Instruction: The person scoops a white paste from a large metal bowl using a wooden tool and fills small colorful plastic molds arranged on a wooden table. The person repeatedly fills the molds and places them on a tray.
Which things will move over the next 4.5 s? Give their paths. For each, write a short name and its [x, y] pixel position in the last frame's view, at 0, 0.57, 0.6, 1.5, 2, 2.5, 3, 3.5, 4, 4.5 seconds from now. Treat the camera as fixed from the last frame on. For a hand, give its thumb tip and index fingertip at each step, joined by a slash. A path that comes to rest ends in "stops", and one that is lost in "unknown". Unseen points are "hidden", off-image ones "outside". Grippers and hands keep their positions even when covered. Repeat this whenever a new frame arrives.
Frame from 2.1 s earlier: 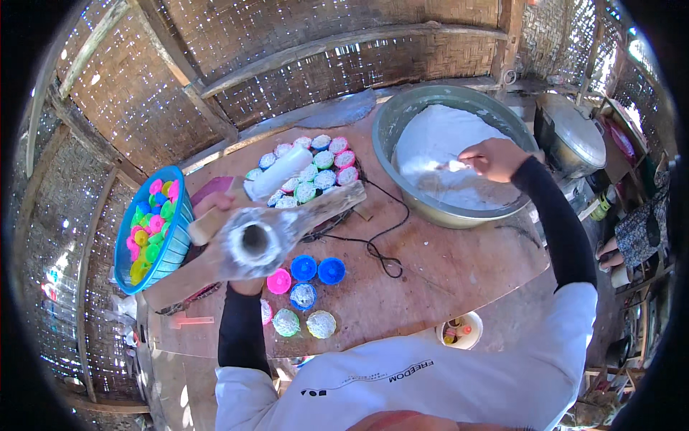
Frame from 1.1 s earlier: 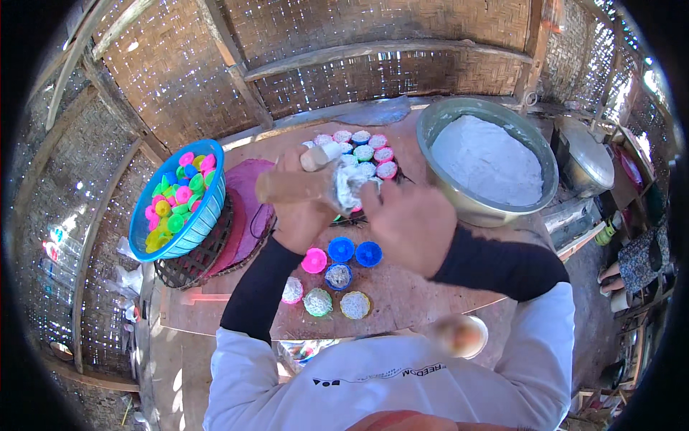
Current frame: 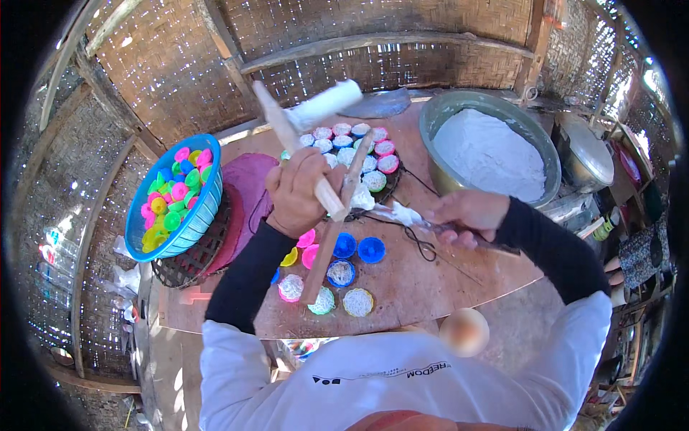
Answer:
wooden spatula: [428, 224] [416, 169] [413, 167] [493, 158] [518, 186] stops
wooden press base with brass cylinder: [342, 203] [312, 159] [322, 160] [253, 155] [277, 201] [318, 267] [359, 299] [331, 249] [330, 259] [322, 259]
wooden press lever with white plunger: [289, 128] [297, 134] [306, 131] [301, 163] [381, 235] [408, 229] [377, 277] [358, 228] [352, 241] [342, 241]
left hand: [332, 167]/[314, 152] [323, 151]/[307, 135] [329, 152]/[311, 137] [278, 166]/[272, 146] [284, 208]/[292, 183] [339, 278]/[323, 248] [381, 308]/[364, 262] [222, 201]/[252, 162] [252, 216]/[265, 207] [245, 217]/[258, 210]
right hand: [427, 215]/[430, 231] [442, 211]/[439, 194] [436, 208]/[434, 193] [502, 181]/[503, 181] [414, 200]/[353, 219] [400, 262]/[397, 189] [383, 316]/[375, 254] [404, 227]/[396, 255] [386, 239]/[400, 270] [373, 245]/[402, 263]

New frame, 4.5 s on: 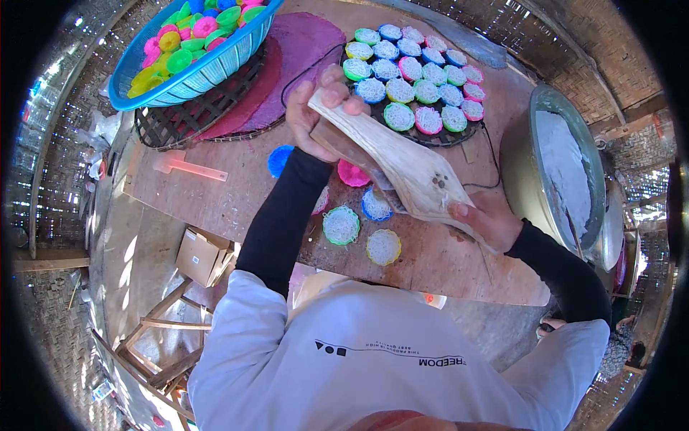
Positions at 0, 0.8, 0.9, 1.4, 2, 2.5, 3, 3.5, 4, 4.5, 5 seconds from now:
wooden press base with brass cylinder: [388, 189] [413, 187] [414, 186] [428, 157] [459, 176] [438, 184] [440, 184] [428, 185] [437, 181] [440, 182] [452, 168]
wooden press lever with white plunger: [425, 181] [463, 196] [462, 197] [468, 172] [503, 177] [470, 183] [472, 180] [458, 178] [463, 175] [468, 179] [483, 181]
left hand: [299, 83]/[325, 81] [375, 136]/[397, 122] [385, 181]/[396, 168] [361, 202]/[366, 186] [321, 14]/outside [386, 75]/[395, 91] [385, 81]/[388, 99] [371, 75]/[374, 97] [383, 70]/[386, 88] [392, 74]/[396, 93] [432, 163]/[439, 159]
right hand: [453, 204]/[458, 233] [488, 227]/[465, 237] [484, 230]/[464, 237] [485, 205]/[461, 206] [517, 206]/[477, 215] [491, 199]/[472, 230] [496, 195]/[488, 233] [482, 196]/[485, 235] [488, 195]/[486, 223] [489, 202]/[492, 230] [503, 208]/[486, 222]

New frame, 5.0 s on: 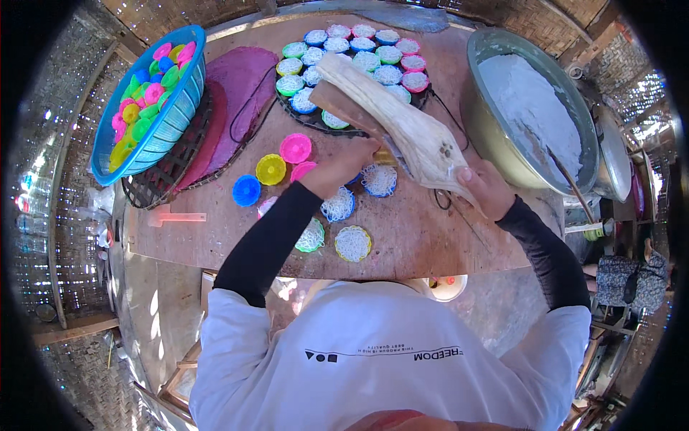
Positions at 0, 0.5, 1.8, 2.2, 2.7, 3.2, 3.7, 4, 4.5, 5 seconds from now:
wooden press base with brass cylinder: [394, 148] [402, 126] [268, 163] [266, 162] [265, 160] stops
wooden press lever with white plunger: [432, 150] [436, 133] [282, 131] [283, 130] [284, 127] [282, 126] [279, 127] stops
left hand: [376, 149]/[387, 143] [358, 187]/[367, 165] [319, 148]/[306, 125] [320, 148]/[308, 124] [319, 145]/[307, 120] [317, 143]/[306, 124] [316, 141]/[302, 122] [314, 141]/[300, 121] stops
right hand: [458, 171]/[452, 191] [462, 153]/[455, 175] [388, 168]/[374, 154] [384, 169]/[370, 150] [394, 165]/[385, 147] [409, 166]/[404, 158] [406, 170]/[394, 146] [398, 171]/[385, 148] [403, 169]/[389, 144] [408, 177]/[395, 146]

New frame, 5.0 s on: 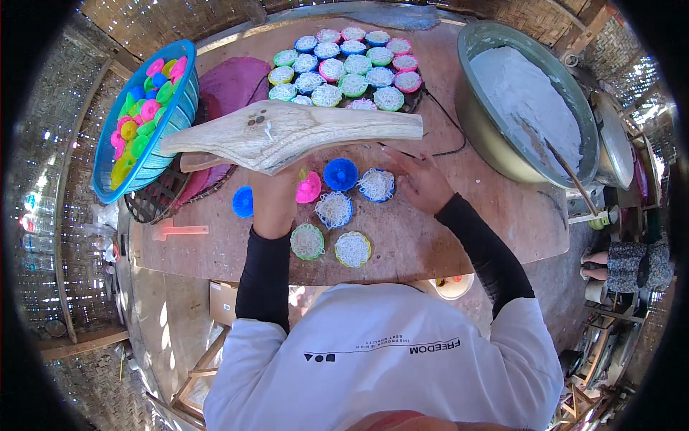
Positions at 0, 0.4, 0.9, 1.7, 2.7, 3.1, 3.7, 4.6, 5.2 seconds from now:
wooden press base with brass cylinder: [257, 170] [254, 170] [254, 173] [250, 174] [248, 172] [247, 173] [266, 193] [302, 228] [210, 280]
wooden press lever with white plunger: [269, 135] [265, 135] [265, 136] [260, 138] [262, 137] [261, 138] [305, 174] [593, 226] [262, 101]
left hand: [304, 147]/[297, 133] [300, 144]/[292, 131] [301, 145]/[291, 130] [296, 149]/[285, 131] [296, 147]/[287, 136] [292, 149]/[282, 134] [328, 171]/[316, 143] [323, 256]/[329, 215] [258, 179]/[198, 180]
right hand: [405, 179]/[390, 149] [410, 183]/[393, 155] [412, 195]/[393, 166] [405, 200]/[387, 174] [395, 180]/[374, 153] [382, 181]/[358, 160] [406, 127]/[403, 112] unknown

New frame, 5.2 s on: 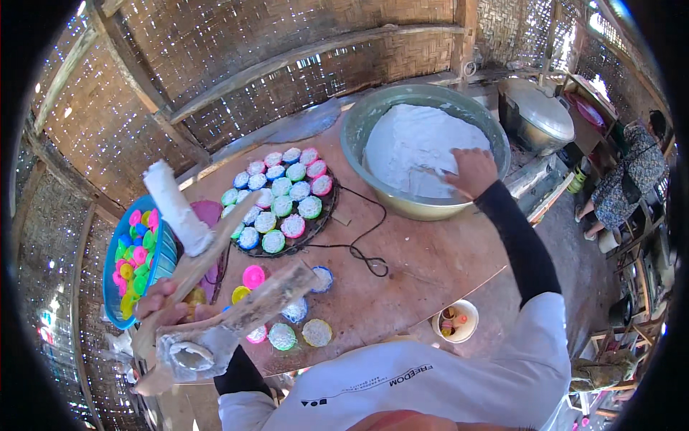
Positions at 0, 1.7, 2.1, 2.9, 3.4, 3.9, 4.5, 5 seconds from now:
wooden spatula: [444, 175] [446, 159] [372, 210] [325, 207] [343, 231] [459, 175] stops
wooden press base with brass cylinder: [196, 351] [256, 254] [275, 217] [228, 225] [204, 218] [171, 301] [255, 325] [273, 322]
wooden press lever with white plunger: [198, 256] [233, 219] [258, 186] [195, 219] [180, 211] [263, 320] [291, 295] [282, 302]
left hand: [211, 297]/[179, 300] [275, 250]/[257, 232] [312, 210]/[286, 184] [226, 224]/[219, 207] [209, 221]/[194, 209] [191, 312]/[185, 292] [279, 333]/[256, 310] [294, 320]/[277, 305]
right hand: [446, 171]/[455, 161] [433, 162]/[432, 160] [389, 217]/[392, 235] [347, 244]/[353, 241] [367, 251]/[363, 245] [268, 268]/[260, 270] [290, 333]/[277, 235] [288, 337]/[277, 275]

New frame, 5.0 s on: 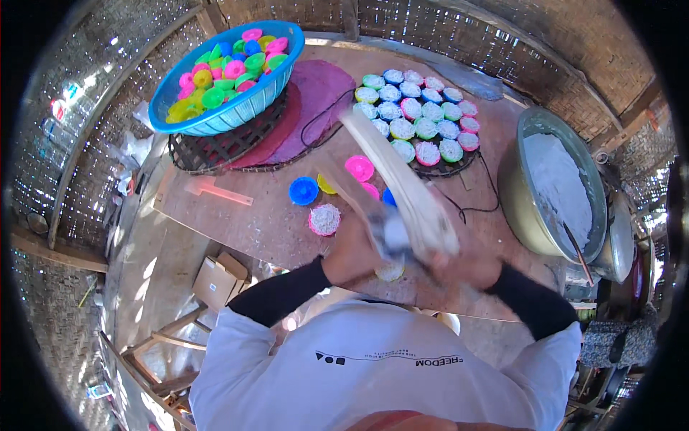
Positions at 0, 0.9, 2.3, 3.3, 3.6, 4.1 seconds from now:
wooden press base with brass cylinder: [386, 232] [366, 173] [356, 188] [370, 171] [381, 172] [391, 145]
wooden press lever with white plunger: [427, 223] [398, 159] [379, 170] [408, 163] [414, 168] [424, 149]
left hand: [404, 244]/[393, 216] [293, 109]/[315, 95] [288, 127]/[302, 123] [315, 111]/[336, 102] [368, 171]/[376, 163] [367, 204]/[360, 182]
right hand: [415, 264]/[433, 193] [434, 162]/[417, 196] [406, 174]/[422, 204] [431, 170]/[434, 197] [437, 174]/[432, 198] [442, 161]/[432, 173]

